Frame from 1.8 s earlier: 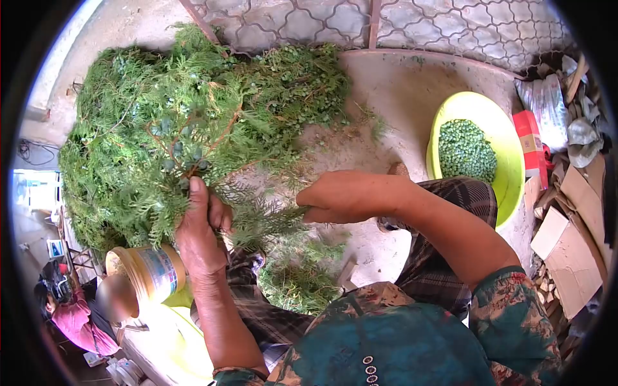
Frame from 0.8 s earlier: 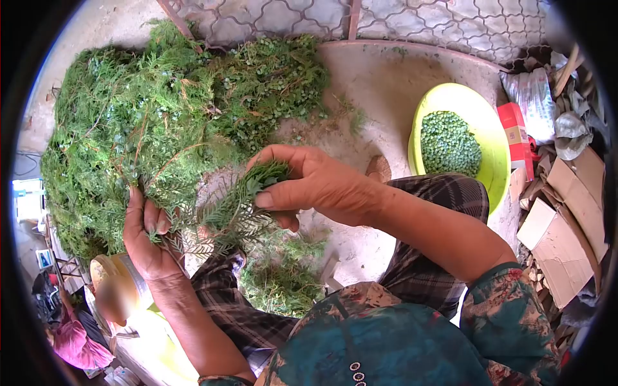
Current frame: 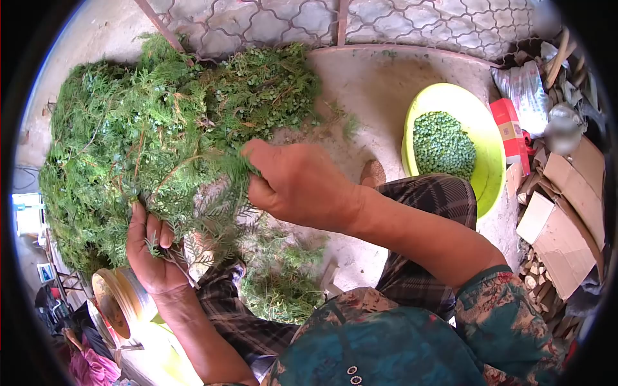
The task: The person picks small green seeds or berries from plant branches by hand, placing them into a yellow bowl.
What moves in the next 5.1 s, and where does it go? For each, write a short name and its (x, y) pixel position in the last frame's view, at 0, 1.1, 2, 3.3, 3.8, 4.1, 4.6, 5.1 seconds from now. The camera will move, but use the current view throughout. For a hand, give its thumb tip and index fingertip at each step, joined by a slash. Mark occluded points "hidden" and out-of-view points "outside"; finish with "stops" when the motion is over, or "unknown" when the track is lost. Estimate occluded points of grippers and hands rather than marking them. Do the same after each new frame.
green cypress branch with berries: (176, 183) (137, 205) (204, 186) (183, 191) (193, 188) stops
handful of green berries: hidden hidden hidden hidden (236, 166) (240, 181) (246, 201) hidden
left hand: (134, 206)/(139, 204) (98, 235)/(101, 231) (210, 203)/(213, 199) (207, 210)/(218, 207) (186, 200)/(194, 192) (194, 195)/(195, 186) (182, 205)/(185, 207) (187, 203)/(191, 204)
right hand: (262, 179)/(263, 170) (295, 135)/(290, 135) (319, 145)/(320, 137) (205, 199)/(202, 181) (205, 139)/(213, 170) (211, 183)/(219, 174) (216, 178)/(218, 193) (205, 204)/(208, 196)

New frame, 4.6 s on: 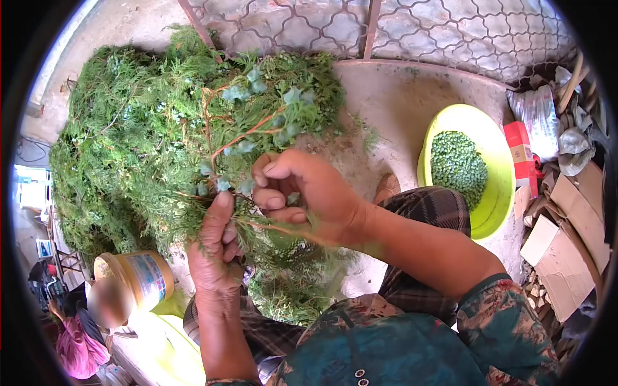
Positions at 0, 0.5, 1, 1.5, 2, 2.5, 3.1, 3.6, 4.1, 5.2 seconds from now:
green cypress branch with berries: (232, 179) (231, 181) (255, 196) (252, 193) (265, 198) (247, 187) (249, 177) (245, 181) (250, 181) (211, 171)
handful of green berries: (293, 198) hidden hidden hidden hidden hidden hidden hidden (319, 139) (272, 167)
left hand: (221, 195)/(221, 199) (224, 194)/(226, 196) (232, 197)/(243, 192) (239, 193)/(246, 199) (239, 194)/(249, 202) (258, 202)/(260, 200) (261, 208)/(271, 217) (259, 207)/(252, 192) (249, 197)/(258, 186) (210, 208)/(195, 178)
right hand: (266, 172)/(265, 187) (246, 197)/(246, 190) (276, 190)/(266, 202) (264, 203)/(248, 191) (272, 207)/(260, 198) (266, 185)/(264, 188) (260, 207)/(259, 197) (266, 170)/(265, 161) (313, 106)/(298, 121) (275, 169)/(271, 172)

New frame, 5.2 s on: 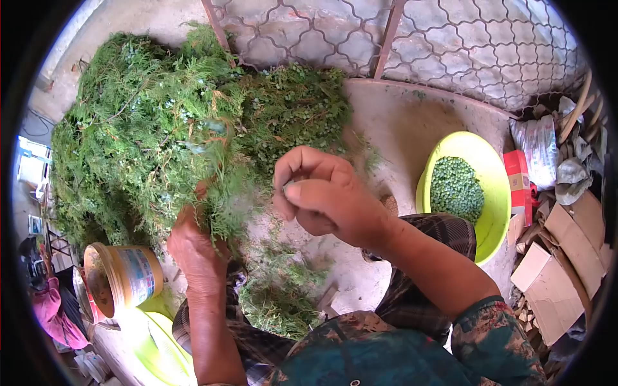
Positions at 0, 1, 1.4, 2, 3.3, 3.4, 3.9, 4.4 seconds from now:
green cypress branch with berries: (220, 179) (267, 187) (275, 189) (272, 193) (293, 204) (292, 205) (283, 205) (250, 178)
left hand: (215, 215)/(204, 184) (254, 231)/(260, 204) (239, 226)/(256, 188) (234, 218)/(237, 187) (268, 220)/(278, 196) (268, 221)/(278, 197) (254, 218)/(266, 195) (235, 213)/(217, 180)
right hand: (292, 187)/(287, 189) (277, 212)/(276, 197) (308, 192)/(306, 182) (459, 129)/(465, 119) (294, 246)/(295, 211) (293, 241)/(301, 212) (301, 215)/(302, 203) (366, 159)/(362, 162)

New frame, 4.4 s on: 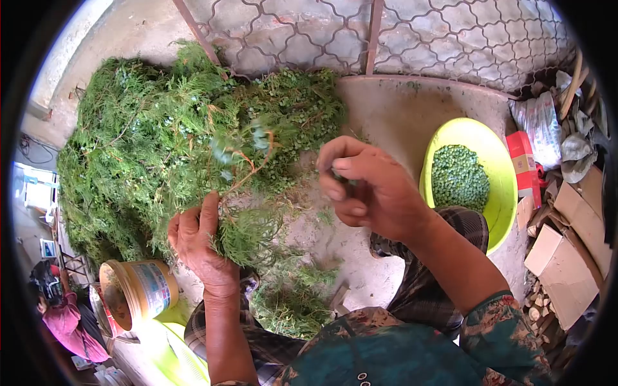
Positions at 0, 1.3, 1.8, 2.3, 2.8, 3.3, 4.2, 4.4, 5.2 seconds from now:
green cypress branch with berries: (241, 188) (266, 201) (273, 202) (272, 205) (254, 227) (250, 227) (241, 220) stops
left hand: (230, 222)/(212, 193) (249, 232)/(234, 207) (275, 223)/(266, 201) (259, 206)/(254, 195) (226, 203)/(241, 204) (214, 209)/(227, 202) (206, 207)/(216, 206) stops
right hand: (338, 160)/(336, 164) (318, 126)/(316, 133) (292, 160)/(297, 178) (291, 151)/(302, 177) (276, 182)/(283, 183) (275, 190)/(285, 188) (256, 234)/(260, 209) (249, 222)/(259, 188) (276, 189)/(289, 210)

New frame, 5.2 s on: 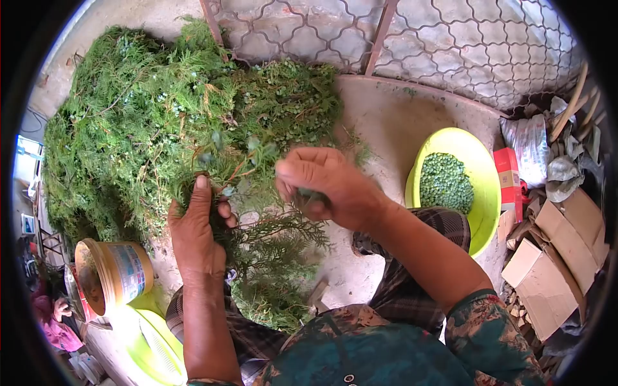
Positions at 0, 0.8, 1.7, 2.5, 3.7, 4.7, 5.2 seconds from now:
green cypress branch with berries: (241, 198) (232, 196) (251, 200) (251, 210) (265, 212) (275, 222) (258, 220)
handful of green berries: (309, 197) (334, 137) hidden (363, 151) (326, 202) hidden hidden
left hand: (202, 178)/(208, 184) (190, 177)/(195, 173) (223, 186)/(220, 183) (218, 189)/(210, 185) (234, 196)/(223, 190) (254, 207)/(247, 191) (235, 200)/(227, 191)
right hand: (285, 166)/(294, 190) (323, 112)/(313, 111) (269, 178)/(265, 169) (348, 124)/(353, 137) (316, 165)/(298, 185) (342, 170)/(347, 173) (325, 179)/(316, 171)

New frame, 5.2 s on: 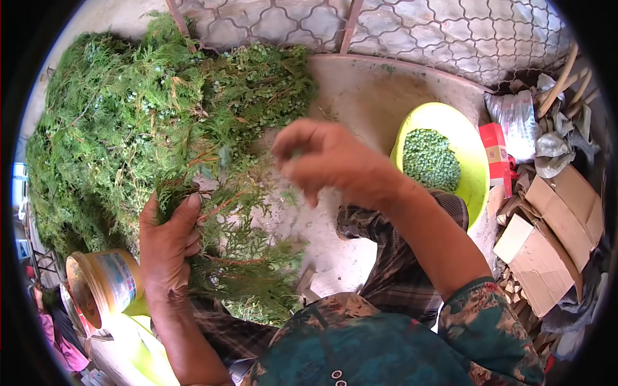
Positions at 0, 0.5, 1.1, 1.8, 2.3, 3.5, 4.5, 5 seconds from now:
green cypress branch with berries: (222, 217) (202, 215) (232, 219) (202, 236) (147, 256) (147, 294) (152, 267) (161, 242)
left hand: (195, 197)/(188, 189) (173, 196)/(168, 190) (214, 196)/(218, 196) (171, 186)/(166, 187) (100, 256)/(107, 239) (156, 223)/(165, 215) (162, 200)/(173, 196) (155, 180)/(164, 178)
right hand: (287, 166)/(279, 157) (300, 129)/(306, 140) (227, 222)/(226, 204) (260, 150)/(256, 167) (249, 202)/(249, 204) (247, 177)/(248, 172) (285, 150)/(284, 152) (309, 133)/(303, 138)

